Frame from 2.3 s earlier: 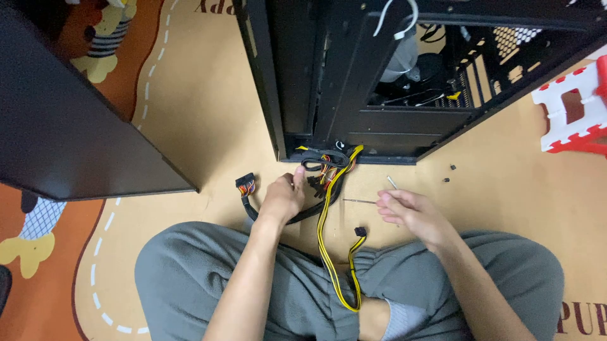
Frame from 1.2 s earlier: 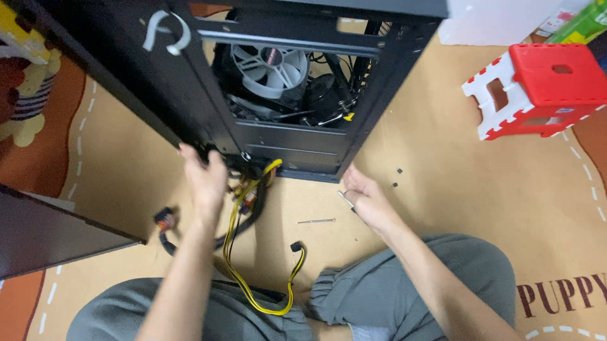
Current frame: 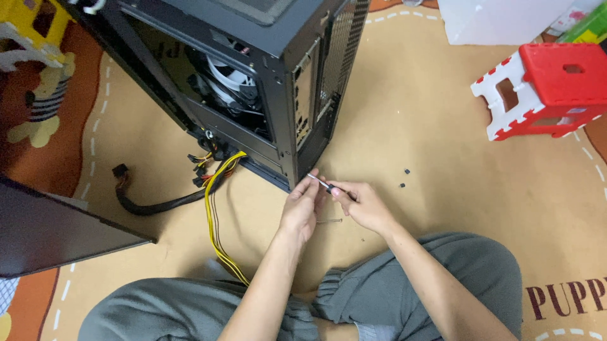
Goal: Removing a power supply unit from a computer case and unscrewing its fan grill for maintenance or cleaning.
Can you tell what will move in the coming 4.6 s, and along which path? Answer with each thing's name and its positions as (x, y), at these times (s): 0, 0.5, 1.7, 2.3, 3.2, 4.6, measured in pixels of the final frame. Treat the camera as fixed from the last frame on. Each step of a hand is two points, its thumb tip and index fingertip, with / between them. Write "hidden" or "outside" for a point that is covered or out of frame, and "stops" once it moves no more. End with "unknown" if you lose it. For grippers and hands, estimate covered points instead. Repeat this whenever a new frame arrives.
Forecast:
black-handled screwdriver: (331, 189) (338, 190) (335, 185) (349, 178) (342, 181) (334, 182)
right hand: (338, 191)/(330, 182) (342, 178)/(330, 196) (333, 191)/(337, 190) (334, 179)/(337, 164) (333, 184)/(338, 176) (345, 176)/(340, 180)

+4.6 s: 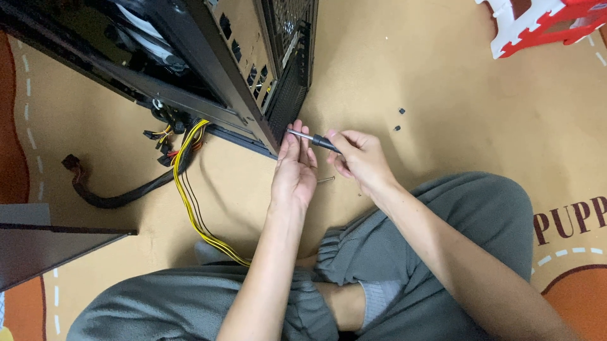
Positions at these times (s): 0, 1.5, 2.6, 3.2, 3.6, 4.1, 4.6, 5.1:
black-handled screwdriver: (319, 141) (326, 138) (313, 162) (308, 161) (316, 163) (321, 165) (317, 165) (320, 161)
left hand: (291, 135)/(292, 124) (290, 131)/(291, 127) (295, 161)/(296, 154) (292, 156)/(289, 149) (285, 152)/(285, 148) stops
right hand: (331, 132)/(325, 137) (326, 143)/(329, 130) (322, 155)/(319, 164) (316, 163)/(312, 170) (323, 159)/(313, 167) (324, 168)/(323, 172) (327, 162)/(319, 174) (318, 169)/(322, 157)

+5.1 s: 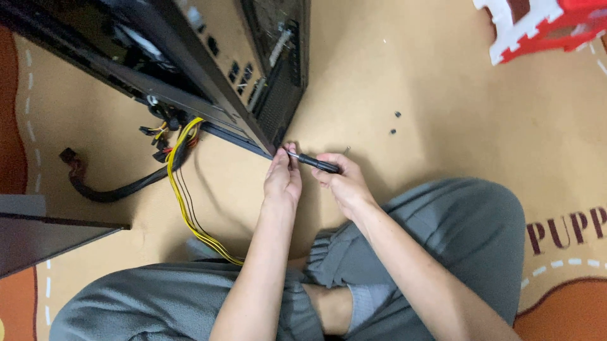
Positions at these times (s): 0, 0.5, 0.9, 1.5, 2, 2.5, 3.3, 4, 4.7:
black-handled screwdriver: (315, 162) (312, 165) (310, 163) (310, 162) (309, 160) (310, 160) (308, 160) (307, 160) (360, 107)
left hand: (282, 152)/(283, 147) (283, 153)/(285, 148) (284, 151)/(285, 145) (284, 149)/(284, 144) (284, 146)/(285, 142) (284, 146)/(286, 144) (286, 144)/(287, 142) (284, 148)/(287, 145) (307, 129)/(312, 141)
right hand: (312, 170)/(317, 158) (324, 149)/(316, 162) (318, 153)/(315, 159) (323, 144)/(313, 156) (307, 156)/(315, 150) (313, 151)/(313, 153) (314, 149)/(313, 150) (310, 159)/(313, 153) (364, 107)/(365, 103)

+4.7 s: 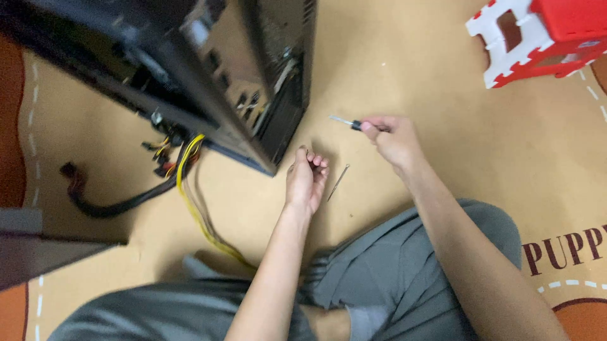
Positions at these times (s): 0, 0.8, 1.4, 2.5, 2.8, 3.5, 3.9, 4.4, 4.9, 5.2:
black-handled screwdriver: (358, 125) (343, 104) (344, 110) (342, 108) (343, 106) (346, 108) (344, 107) (343, 109) (383, 86) (382, 87)
left hand: (307, 146)/(311, 158) (312, 103)/(311, 97) (313, 104)/(308, 102) (313, 101)/(309, 99) (311, 104)/(307, 100) (309, 104)/(308, 99) (307, 105)/(306, 100) (303, 102)/(306, 100) (305, 101)/(306, 98) (300, 106)/(305, 102)
right hand: (363, 125)/(364, 122) (353, 96)/(345, 110) (357, 94)/(345, 113) (344, 112)/(335, 109) (353, 90)/(343, 114) (345, 121)/(349, 108) (347, 104)/(350, 105) (351, 104)/(345, 109) (394, 85)/(388, 87) (393, 86)/(386, 88)

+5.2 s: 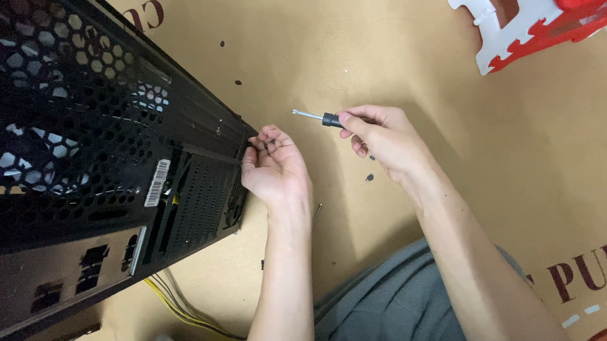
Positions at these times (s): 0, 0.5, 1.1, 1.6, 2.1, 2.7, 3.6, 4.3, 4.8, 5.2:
black-handled screwdriver: (332, 119) (340, 115) (372, 91) (303, 151) (295, 159) (293, 163) (295, 159) (298, 157) stops
small black screws: (268, 144) hidden hidden hidden hidden hidden (365, 166) stops
left hand: (248, 148)/(253, 143) (262, 139)/(262, 150) (367, 175)/(377, 164) (271, 150)/(270, 140) (267, 152)/(266, 147) (269, 155)/(267, 147) (266, 150)/(267, 141) stops
right hand: (344, 119)/(339, 118) (353, 114)/(348, 113) (384, 89)/(380, 88) (312, 152)/(307, 152) (303, 152)/(302, 170) (293, 163)/(296, 172) (294, 169)/(314, 153) (309, 137)/(304, 161) (297, 168)/(307, 146) (291, 160)/(306, 143)

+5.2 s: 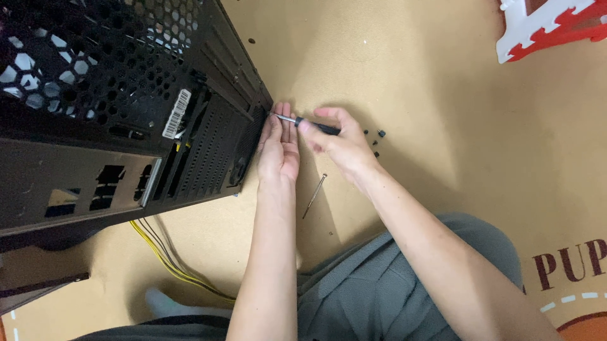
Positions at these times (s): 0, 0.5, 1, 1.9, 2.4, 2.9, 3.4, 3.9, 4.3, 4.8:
black computer case: (119, 109) (119, 109) (119, 109) (119, 109) (10, 64) (93, 17) (94, 32) (99, 49) stops
black-handled screwdriver: (309, 124) (357, 99) (411, 99) (411, 114) stops
power supply cable bundle: (166, 260) (166, 260) (166, 260) (81, 230) (123, 198) (133, 181) (133, 163) (138, 169) (144, 171) (140, 181)
left hand: (275, 116)/(275, 106) (270, 113)/(274, 107) (321, 128)/(322, 123) (153, 221)/(135, 218) (151, 166)/(143, 154) (155, 167)/(140, 146) (134, 158)/(144, 143) (151, 158)/(157, 145) (154, 163)/(159, 156) (163, 153)/(164, 131)
right hand: (302, 126)/(318, 112) (360, 109)/(362, 99) (414, 112)/(419, 95) (194, 284)/(215, 219) (145, 233)/(132, 150) (182, 129)/(204, 36) (197, 120)/(232, 37) (184, 138)/(228, 142) (183, 129)/(224, 136) (264, 132)/(277, 100)

